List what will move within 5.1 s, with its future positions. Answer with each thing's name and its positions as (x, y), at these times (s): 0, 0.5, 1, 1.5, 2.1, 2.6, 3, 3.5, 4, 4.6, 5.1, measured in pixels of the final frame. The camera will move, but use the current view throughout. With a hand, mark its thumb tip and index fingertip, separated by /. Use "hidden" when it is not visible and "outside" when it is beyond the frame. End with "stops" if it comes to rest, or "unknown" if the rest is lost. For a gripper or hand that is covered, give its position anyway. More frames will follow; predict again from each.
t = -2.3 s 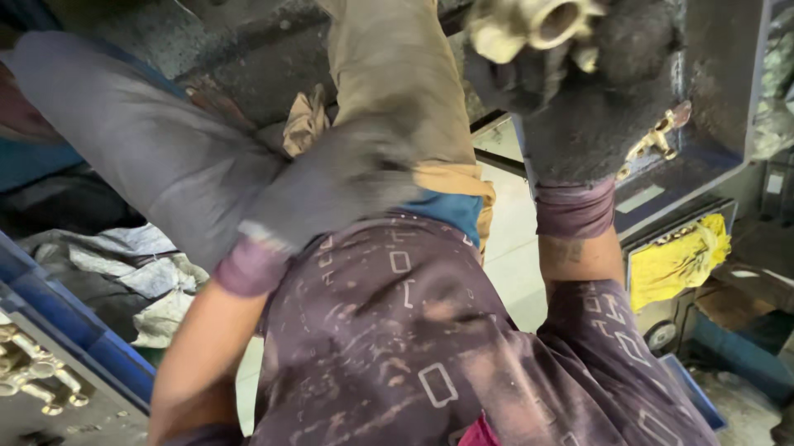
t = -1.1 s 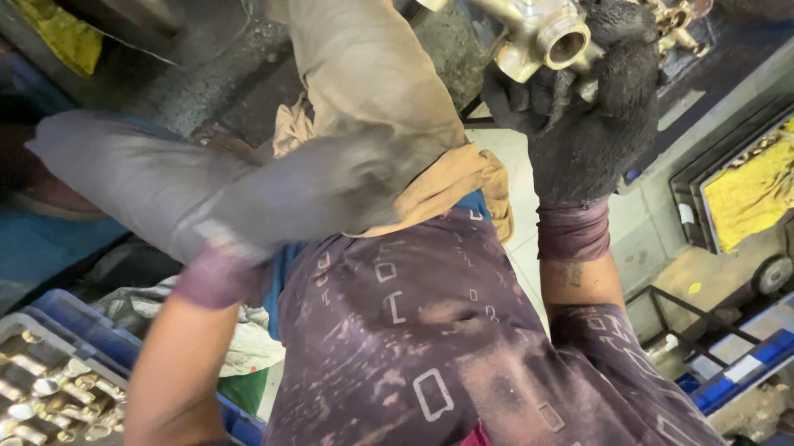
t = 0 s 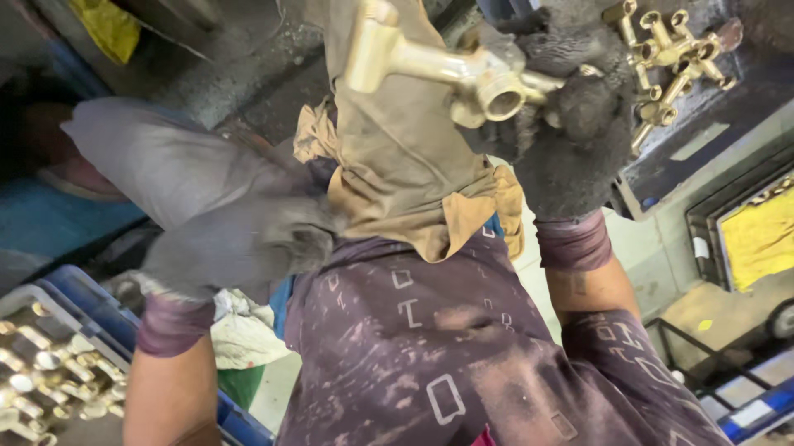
brass faucet body: (490, 81) (417, 112) (355, 173) (309, 150) (275, 88) (261, 78) (256, 81) (261, 91) (276, 92) (283, 131) (371, 202)
left hand: (302, 258)/(349, 224) (284, 213)/(283, 168) (249, 225)/(208, 182) (275, 188)/(224, 150) (221, 106)/(218, 87) (186, 80)/(203, 67) (197, 92)/(202, 78) (200, 136)/(168, 102) (191, 107)/(198, 97) (227, 151)/(242, 139) (344, 159)/(360, 162)
right hand: (544, 105)/(581, 60) (449, 100)/(475, 106) (407, 148)/(400, 130) (346, 131)/(329, 108) (303, 48)/(289, 42) (303, 55)/(297, 39) (281, 73)/(283, 54) (297, 67)/(299, 28) (316, 93)/(303, 29) (272, 110)/(262, 109) (331, 167)/(324, 145)

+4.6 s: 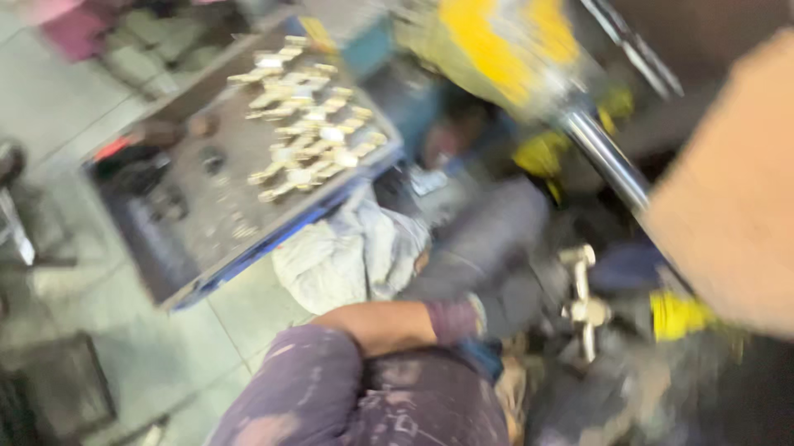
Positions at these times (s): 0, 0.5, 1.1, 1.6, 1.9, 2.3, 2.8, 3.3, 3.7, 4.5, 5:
brass faucet body: (587, 311) (534, 381) (611, 365) (612, 346) (612, 275) (600, 279) (605, 276) (620, 258) (607, 283) (579, 267) (593, 266)
left hand: (564, 268)/(570, 276) (577, 363)/(569, 371) (593, 309)/(602, 297) (548, 306)/(582, 291) (592, 237)/(603, 227) (599, 220)/(606, 228) (598, 219)/(607, 225) (609, 220)/(602, 229) (604, 243)/(605, 237) (570, 223)/(581, 215) (573, 228)/(585, 217)
right hand: (607, 307)/(594, 291) (567, 351)/(577, 340) (605, 383)/(634, 380) (654, 382)/(656, 376) (669, 311)/(643, 298) (618, 320)/(641, 317) (615, 307)/(646, 316) (612, 294)/(659, 296) (654, 323)/(628, 304) (630, 299)/(608, 285) (656, 288)/(631, 274)

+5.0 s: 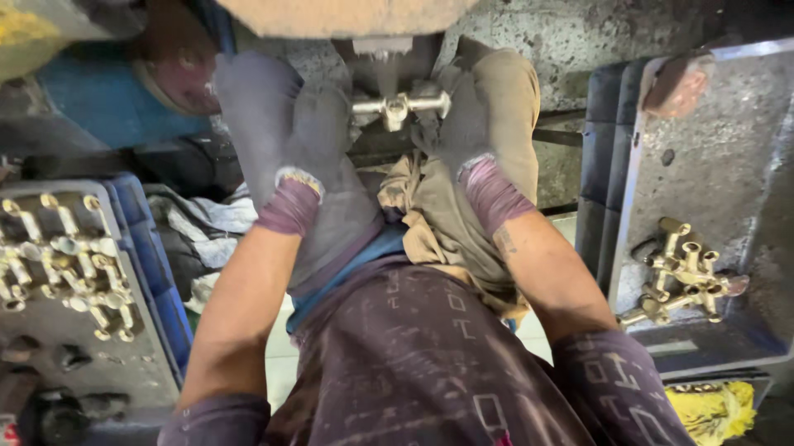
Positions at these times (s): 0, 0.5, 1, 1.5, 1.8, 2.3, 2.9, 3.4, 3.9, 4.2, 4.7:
brass faucet body: (395, 109) (458, 272) (518, 293) (464, 288) (450, 282) (404, 133) (400, 118) (390, 112) (418, 158) (456, 296) (445, 274)
left hand: (343, 99)/(343, 73) (395, 182)/(403, 135) (490, 220)/(513, 178) (381, 233)/(386, 213) (370, 241)/(367, 211) (350, 152)/(344, 111) (345, 126)/(344, 91) (349, 134)/(334, 88) (340, 132)/(353, 144) (382, 269)/(382, 250) (370, 260)/(369, 232)
right hand: (457, 69)/(429, 79) (471, 321)/(490, 279) (513, 345)/(516, 298) (499, 322)/(504, 287) (488, 291)/(485, 268) (436, 120)/(436, 109) (408, 134)/(425, 96) (458, 78)/(442, 81) (460, 153)/(463, 120) (507, 298)/(517, 278) (494, 298)/(482, 275)

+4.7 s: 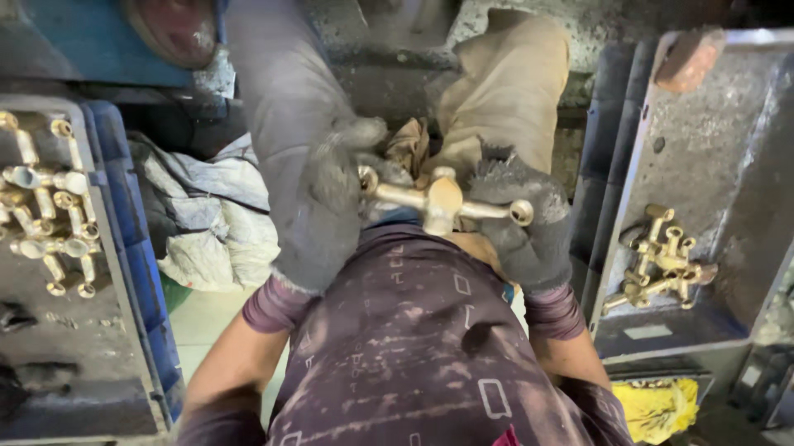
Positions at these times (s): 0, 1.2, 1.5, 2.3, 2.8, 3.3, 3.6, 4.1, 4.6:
brass faucet body: (443, 199) (456, 36) (449, 39) (438, 32) (482, 211) (445, 191) (445, 112) (454, 44) (447, 32)
left hand: (366, 186)/(367, 154) (377, 61)/outside (368, 69)/(382, 23) (372, 24)/(376, 29) (396, 130)/(436, 130) (381, 163)/(367, 122) (349, 87)/(344, 52) (380, 64)/(383, 15) (360, 73)/(370, 24)
right hand: (493, 221)/(482, 200) (497, 13)/(493, 24) (523, 6)/(480, 27) (499, 10)/(473, 14) (509, 229)/(522, 220) (468, 195)/(481, 174) (504, 105)/(502, 94) (492, 38)/(501, 18) (457, 32)/outside

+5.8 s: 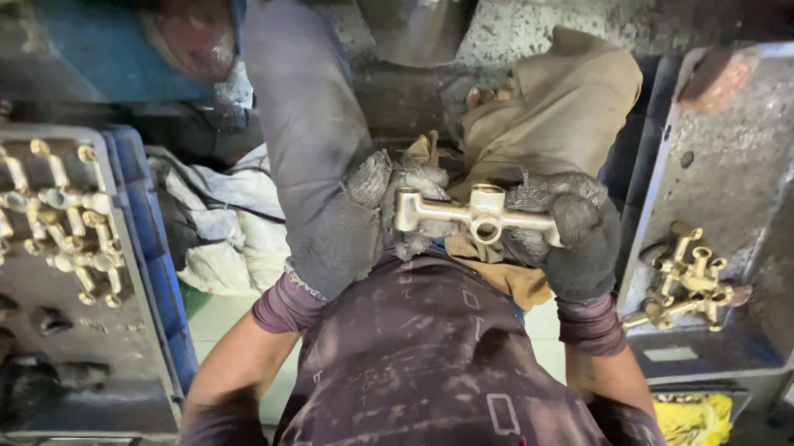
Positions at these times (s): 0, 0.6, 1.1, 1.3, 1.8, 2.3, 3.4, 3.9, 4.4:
brass faucet body: (485, 217) (418, 102) (395, 71) (391, 74) (386, 80) (397, 70) (409, 156) (389, 83) (392, 82)
left hand: (377, 171)/(394, 166) (365, 99)/(356, 65) (350, 83)/(337, 33) (334, 99)/(338, 45) (336, 107)/(325, 78) (359, 88)/(355, 57) (361, 178)/(347, 130) (336, 101)/(326, 69) (338, 77)/(350, 72)
right hand: (513, 218)/(533, 195) (476, 117)/(477, 75) (423, 91)/(456, 50) (428, 91)/(451, 65) (471, 68)/(458, 88) (471, 59)/(439, 79) (518, 127)/(477, 139) (464, 53)/(434, 88) (469, 39)/(435, 74)

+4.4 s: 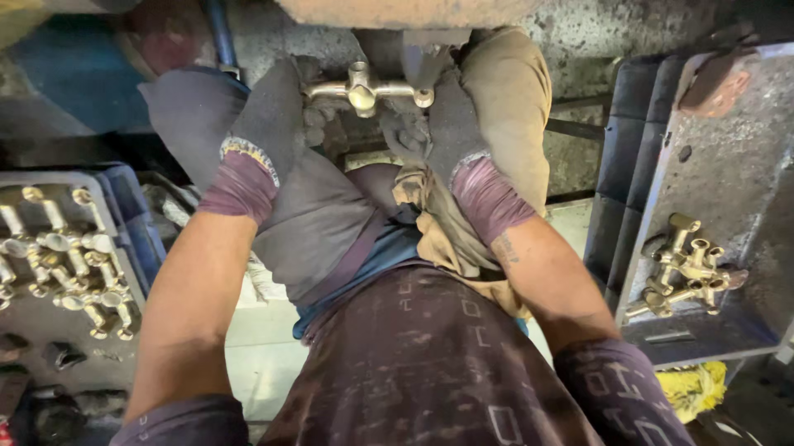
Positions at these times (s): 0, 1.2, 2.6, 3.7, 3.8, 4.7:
brass faucet body: (361, 90) (382, 141) (361, 92) (401, 268) (418, 249) (508, 277)
left hand: (303, 90)/(317, 82) (325, 150)/(302, 113) (308, 121)/(307, 100) (286, 260)/(310, 236) (306, 255)/(311, 217) (443, 289)/(462, 259)
right hand: (439, 40)/(405, 80) (475, 95)/(443, 107) (445, 63)/(427, 101) (454, 239)/(441, 204) (436, 270)/(431, 239) (535, 240)/(523, 223)

